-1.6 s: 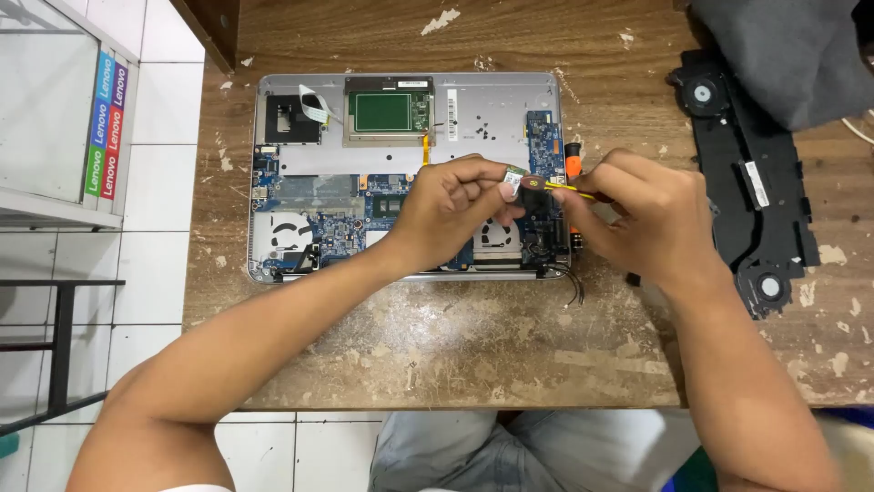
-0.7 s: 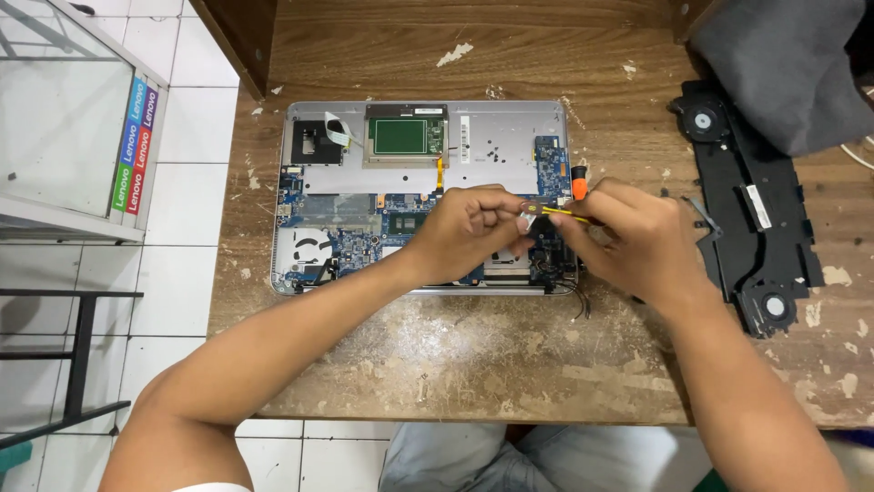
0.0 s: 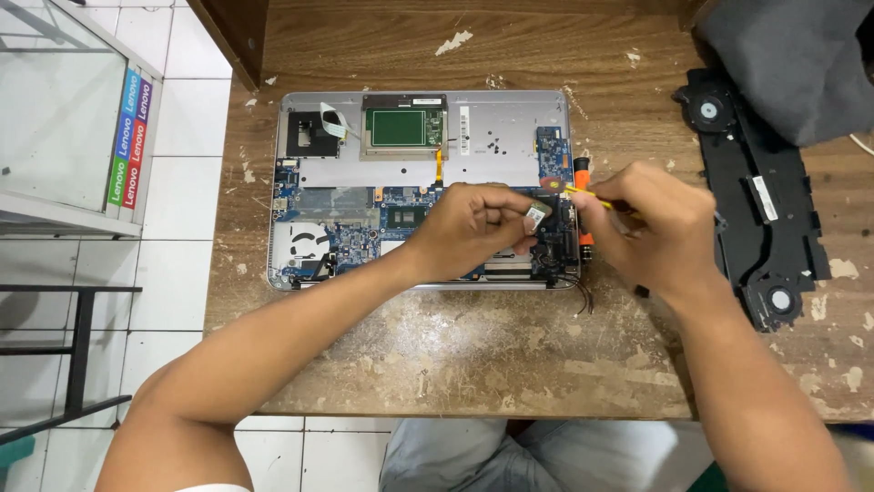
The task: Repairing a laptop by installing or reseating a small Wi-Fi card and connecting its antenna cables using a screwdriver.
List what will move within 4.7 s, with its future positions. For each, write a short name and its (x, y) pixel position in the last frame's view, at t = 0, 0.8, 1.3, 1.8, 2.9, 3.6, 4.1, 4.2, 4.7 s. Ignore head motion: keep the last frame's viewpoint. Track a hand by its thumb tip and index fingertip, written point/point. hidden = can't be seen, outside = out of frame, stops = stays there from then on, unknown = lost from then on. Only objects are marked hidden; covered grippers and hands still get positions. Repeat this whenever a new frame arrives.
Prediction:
small green Wi-Fi card with white label: (537, 213) (532, 206) (530, 204) (528, 206) (533, 208) (522, 193) (520, 186) (527, 197) (538, 229)
yellow-handled tool with reddish-brown tip: (579, 193) (566, 192) (574, 195) (570, 204) (595, 196) (576, 205) (577, 214) (565, 214) (572, 188)
left hand: (533, 228)/(547, 221) (532, 218)/(535, 226) (529, 215)/(536, 217) (530, 220)/(542, 207) (532, 218)/(536, 212) (523, 203)/(526, 199) (518, 198)/(529, 192) (527, 212)/(535, 206) (536, 240)/(548, 232)
right hand: (576, 192)/(596, 205) (566, 192)/(591, 205) (569, 197)/(601, 214) (565, 210)/(594, 225) (595, 192)/(616, 219) (578, 206)/(605, 226) (571, 208)/(597, 228) (560, 211)/(583, 229) (568, 184)/(596, 205)

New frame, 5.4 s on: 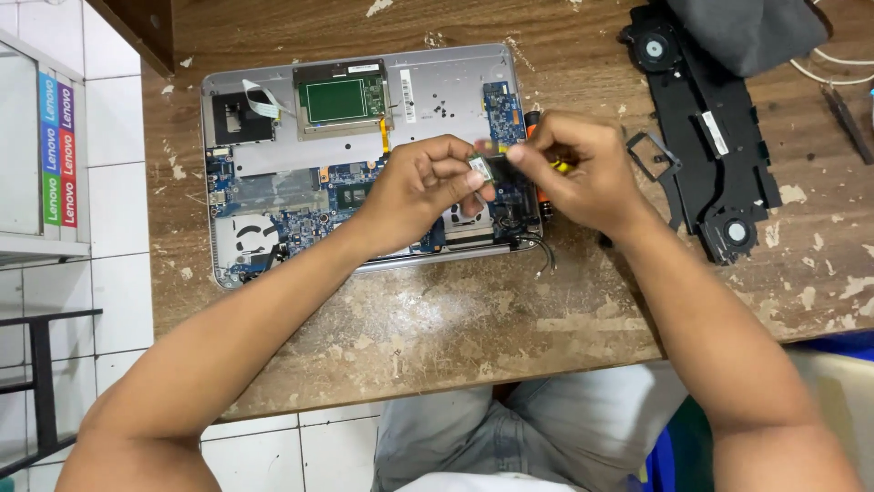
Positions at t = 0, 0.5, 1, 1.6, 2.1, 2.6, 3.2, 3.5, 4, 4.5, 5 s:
small green Wi-Fi card with white label: (482, 168) (484, 174) (477, 160) (484, 180) (484, 176) (481, 174) (485, 180) (477, 165) (461, 148) (499, 200) (459, 142)
yellow-handled tool with reddish-brown tip: (513, 153) (538, 146) (514, 175) (528, 166) (519, 158) (533, 167) (528, 137) (513, 157) (514, 151) (511, 148) (518, 148)
left hand: (476, 178)/(488, 169) (483, 187)/(493, 181) (475, 174)/(486, 167) (486, 189)/(495, 181) (483, 187)/(490, 181) (480, 185)/(489, 179) (486, 189)/(494, 182) (476, 177)/(482, 170) (461, 154)/(465, 152) (501, 210)/(499, 205) (457, 150)/(460, 149)
right hand: (511, 149)/(534, 170) (531, 144)/(556, 163) (515, 173)/(534, 188) (523, 169)/(555, 188) (517, 161)/(543, 179) (523, 164)/(550, 178) (526, 136)/(545, 158) (509, 153)/(527, 170) (515, 143)/(505, 147) (509, 145)/(502, 147) (518, 144)/(511, 148)

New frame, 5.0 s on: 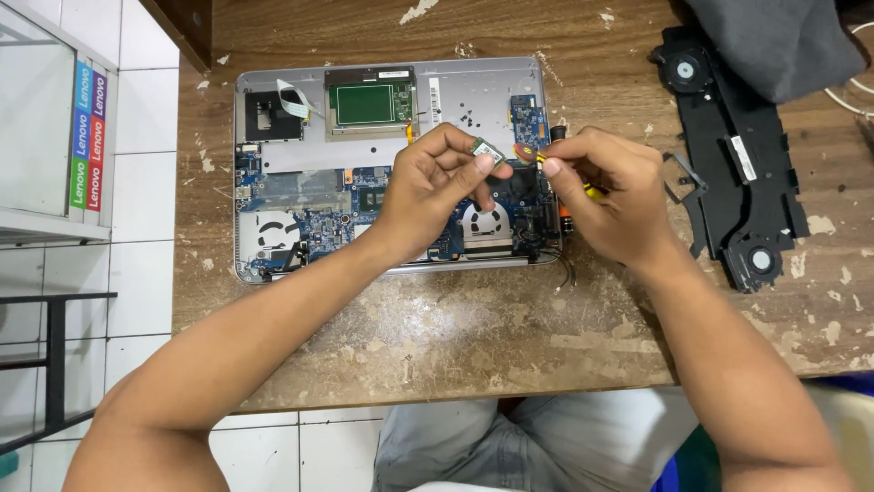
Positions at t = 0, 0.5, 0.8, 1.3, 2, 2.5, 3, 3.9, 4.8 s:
small green Wi-Fi card with white label: (488, 152) (511, 185) (491, 154) (508, 183) (508, 185) (493, 161) (509, 181) (521, 203) (497, 163)
yellow-handled tool with reddish-brown tip: (546, 161) (533, 173) (572, 146) (533, 173) (533, 174) (560, 152) (533, 171) (536, 168) (545, 165)
left hand: (486, 160)/(488, 159) (512, 195)/(512, 193) (489, 163)/(492, 161) (510, 192)/(508, 192) (509, 193)/(513, 193) (489, 173)/(504, 160) (502, 196)/(519, 192) (513, 209)/(525, 210) (491, 169)/(507, 176)
right hand: (546, 157)/(539, 161) (530, 163)/(523, 173) (573, 141)/(566, 145) (528, 165)/(522, 174) (531, 167)/(525, 173) (557, 148)/(556, 152) (536, 166)/(530, 173) (539, 165)/(534, 171) (547, 163)/(545, 168)

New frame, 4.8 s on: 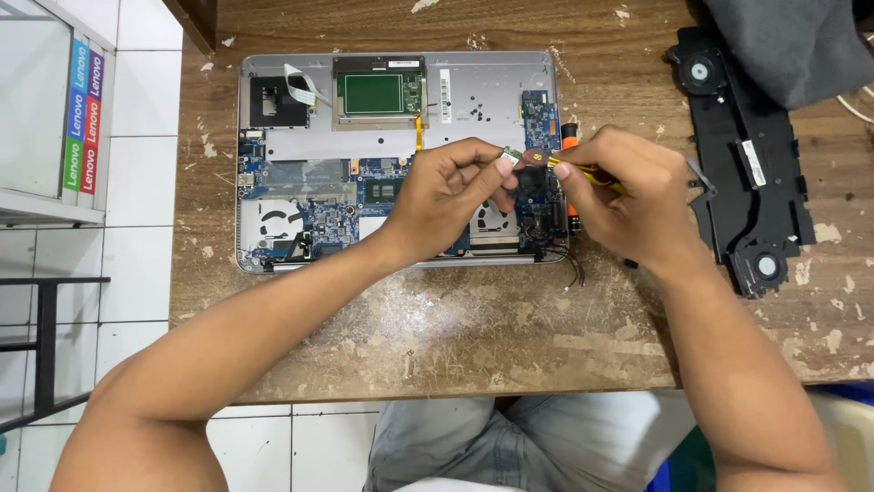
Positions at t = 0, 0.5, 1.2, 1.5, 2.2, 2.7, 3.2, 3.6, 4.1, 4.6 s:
small green Wi-Fi card with white label: (509, 159) (526, 180) (505, 151) (532, 190) (516, 168) (522, 173) (515, 173) (517, 170) (519, 175) (510, 162)
yellow-handled tool with reddish-brown tip: (559, 163) (582, 141) (566, 158) (569, 152) (549, 165) (559, 152) (555, 174) (552, 165) (545, 171) (545, 178)
left hand: (504, 165)/(519, 172) (519, 188)/(530, 196) (500, 161)/(517, 165) (524, 197)/(538, 203) (512, 179)/(525, 181) (515, 186)/(528, 187) (516, 182)/(529, 185) (514, 181)/(525, 182) (515, 187)/(526, 193) (512, 174)/(525, 176)
right hand: (561, 161)/(558, 165) (582, 139)/(580, 144) (563, 155)/(560, 160) (565, 151)/(564, 155) (545, 161)/(544, 165) (557, 150)/(560, 157) (549, 171)/(554, 177) (550, 161)/(553, 168) (544, 167)/(548, 176) (541, 171)/(543, 181)

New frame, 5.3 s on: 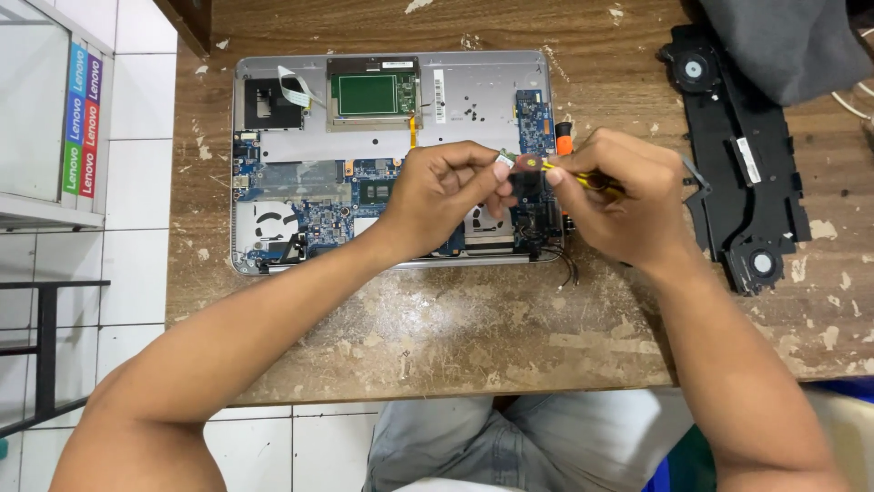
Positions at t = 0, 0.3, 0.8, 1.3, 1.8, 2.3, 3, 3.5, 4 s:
small green Wi-Fi card with white label: (507, 160) (527, 193) (513, 175) (505, 168) (496, 162) (508, 191) (515, 210) (520, 222) (506, 200)
yellow-handled tool with reddish-brown tip: (552, 168) (546, 165) (544, 172) (556, 158) (551, 165) (554, 190) (528, 209) (544, 188) (536, 191)
left hand: (502, 172)/(515, 176) (520, 200)/(532, 202) (510, 185)/(520, 192) (506, 180)/(521, 177) (510, 173)/(508, 174) (523, 203)/(525, 199) (523, 222)/(523, 219) (525, 228)/(522, 230) (523, 208)/(520, 209)
right hand: (548, 165)/(558, 174) (543, 160)/(548, 169) (538, 169)/(544, 177) (555, 155)/(560, 160) (549, 161)/(553, 167) (551, 187)/(565, 198) (536, 209)/(548, 215) (552, 189)/(553, 194) (524, 192)/(527, 194)

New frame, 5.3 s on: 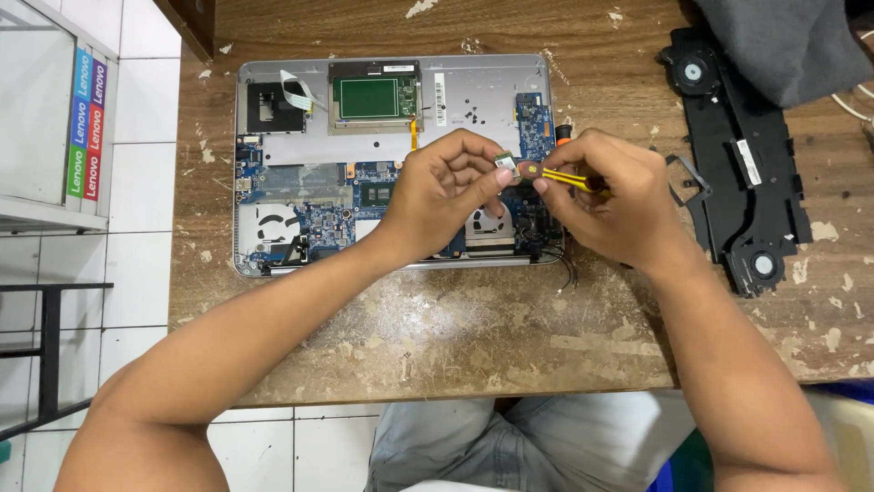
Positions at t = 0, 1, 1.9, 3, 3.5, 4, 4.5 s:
small green Wi-Fi card with white label: (505, 163) (500, 163) (497, 160) (496, 157) (515, 191) (508, 183) (502, 162)
left hand: (505, 178)/(507, 161) (500, 178)/(498, 164) (497, 170)/(495, 157) (497, 166)/(497, 156) (514, 204)/(514, 189) (512, 194)/(515, 183) (498, 174)/(503, 161)
right hand: (542, 176)/(543, 169) (538, 175)/(537, 179) (537, 183)/(539, 185) (549, 173)/(553, 172) (551, 158)/(555, 162) (532, 180)/(532, 186) (541, 179)/(543, 179)

